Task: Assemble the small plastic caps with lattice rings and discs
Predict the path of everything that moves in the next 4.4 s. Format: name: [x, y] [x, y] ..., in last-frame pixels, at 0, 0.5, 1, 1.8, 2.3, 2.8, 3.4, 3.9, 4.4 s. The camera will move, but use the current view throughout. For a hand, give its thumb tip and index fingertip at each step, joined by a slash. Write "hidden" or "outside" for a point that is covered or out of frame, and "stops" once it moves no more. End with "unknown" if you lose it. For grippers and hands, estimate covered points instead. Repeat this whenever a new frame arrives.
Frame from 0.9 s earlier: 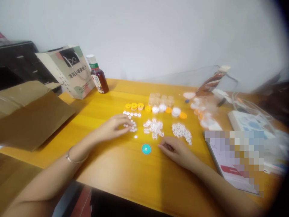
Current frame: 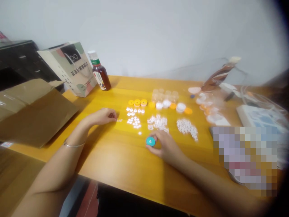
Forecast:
left hand: [115, 120]/[116, 120] [148, 139]/[147, 139] [152, 140]/[151, 140] [151, 141]/[153, 139] [151, 142]/[152, 141] [151, 141]/[152, 141] [149, 142]/[152, 138] [147, 143]/[154, 138] [146, 144]/[154, 139]
right hand: [149, 145]/[150, 140] [155, 143]/[155, 141] [154, 141]/[153, 143] [154, 138]/[154, 142] [155, 145]/[153, 138] [154, 145]/[153, 139] [155, 143]/[155, 137] stops

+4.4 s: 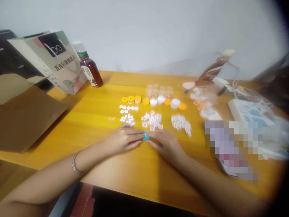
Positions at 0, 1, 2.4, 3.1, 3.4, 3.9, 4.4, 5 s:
left hand: [140, 142]/[148, 137] [140, 143]/[147, 138] [134, 132]/[135, 131] [141, 138]/[143, 138] [141, 138]/[144, 138] [140, 140]/[143, 139] [138, 141]/[143, 140] [126, 123]/[130, 122]
right hand: [149, 140]/[146, 136] [149, 141]/[145, 140] [146, 143]/[146, 137] [146, 143]/[145, 139] [146, 143]/[145, 140] [145, 143]/[145, 139] stops

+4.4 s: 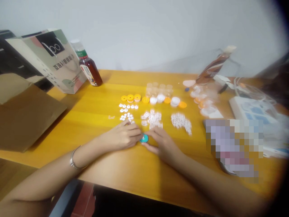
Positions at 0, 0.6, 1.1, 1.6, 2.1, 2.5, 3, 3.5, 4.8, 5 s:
small white disc: hidden hidden hidden hidden [137, 132] [139, 136] [140, 137] [142, 138] hidden hidden
left hand: [138, 140]/[143, 138] [126, 122]/[129, 121] [131, 118]/[134, 116] [131, 119]/[134, 116] [137, 134]/[141, 132] [139, 138]/[140, 137] [137, 139]/[142, 138] [141, 142]/[141, 141] [138, 146]/[145, 143] [139, 146]/[146, 143]

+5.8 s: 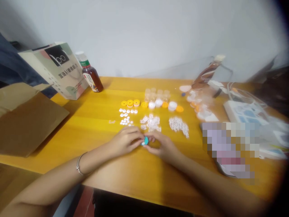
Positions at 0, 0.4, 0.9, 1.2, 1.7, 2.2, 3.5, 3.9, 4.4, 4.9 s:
white plastic cap: [159, 102] [159, 102] [160, 102] [159, 102] [133, 120] [137, 129] [143, 136] [144, 137] [141, 139] [143, 147]
left hand: [143, 141]/[145, 140] [144, 130]/[146, 129] [160, 103]/[160, 105] [155, 103]/[154, 103] [128, 117]/[135, 114] [135, 133]/[140, 124] [144, 142]/[146, 133] [144, 143]/[148, 134] [142, 144]/[147, 136] [142, 152]/[148, 145]
right hand: [145, 145]/[144, 139] [145, 145]/[145, 136] [145, 147]/[144, 137] [145, 147]/[144, 137] [146, 145]/[145, 136] [146, 143]/[146, 134] [146, 143]/[146, 133] [146, 143]/[145, 134] [147, 143]/[151, 135] [172, 120]/[172, 121]

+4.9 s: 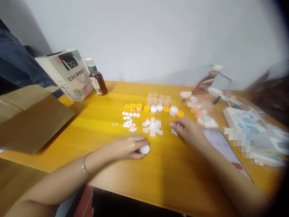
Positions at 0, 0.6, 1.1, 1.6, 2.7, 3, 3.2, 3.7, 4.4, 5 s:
small white lattice ring: hidden [170, 123] [148, 139] [148, 137] [154, 138] [154, 138] [154, 137] [153, 134] [152, 134] [151, 136]
left hand: [144, 154]/[150, 148] [148, 160]/[153, 148] [150, 142]/[151, 137] [146, 138]/[146, 134] [144, 137]/[143, 136] [142, 138]/[144, 136] [143, 138]/[142, 138] [142, 133]/[144, 129] [145, 134]/[145, 129] [148, 136]/[146, 132]
right hand: [173, 124]/[173, 125] [170, 126]/[168, 129] [153, 141]/[152, 141] [148, 143]/[149, 142] [154, 136]/[157, 139] [154, 136]/[157, 139] [154, 136]/[157, 139] [153, 137]/[156, 139] [155, 137]/[156, 136] [151, 140]/[153, 140]

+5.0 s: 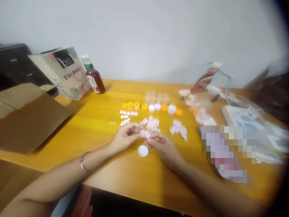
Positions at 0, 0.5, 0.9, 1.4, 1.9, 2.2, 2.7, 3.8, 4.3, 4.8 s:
white square lattice piece: [144, 133] [144, 135] [144, 135] [144, 136] [144, 135] [145, 137] [145, 138] [149, 130] stops
white square lattice piece: hidden [143, 123] [143, 123] [143, 123] [143, 123] [143, 123] [143, 123] hidden [142, 126] [142, 129]
left hand: [145, 135]/[143, 131] [144, 137]/[146, 133] [145, 138]/[145, 133] [144, 139]/[145, 134] [145, 138]/[145, 133] [145, 138]/[145, 134] [145, 137]/[146, 137] [141, 130]/[143, 130] [141, 125]/[143, 121] [142, 129]/[145, 126]
right hand: [148, 139]/[150, 139] [146, 140]/[147, 141] [146, 142]/[148, 142] [146, 140]/[147, 142] [147, 140]/[147, 142] [147, 138]/[147, 143] [146, 139]/[148, 144] [150, 136]/[151, 131] [151, 136]/[152, 129] [150, 136]/[151, 133]

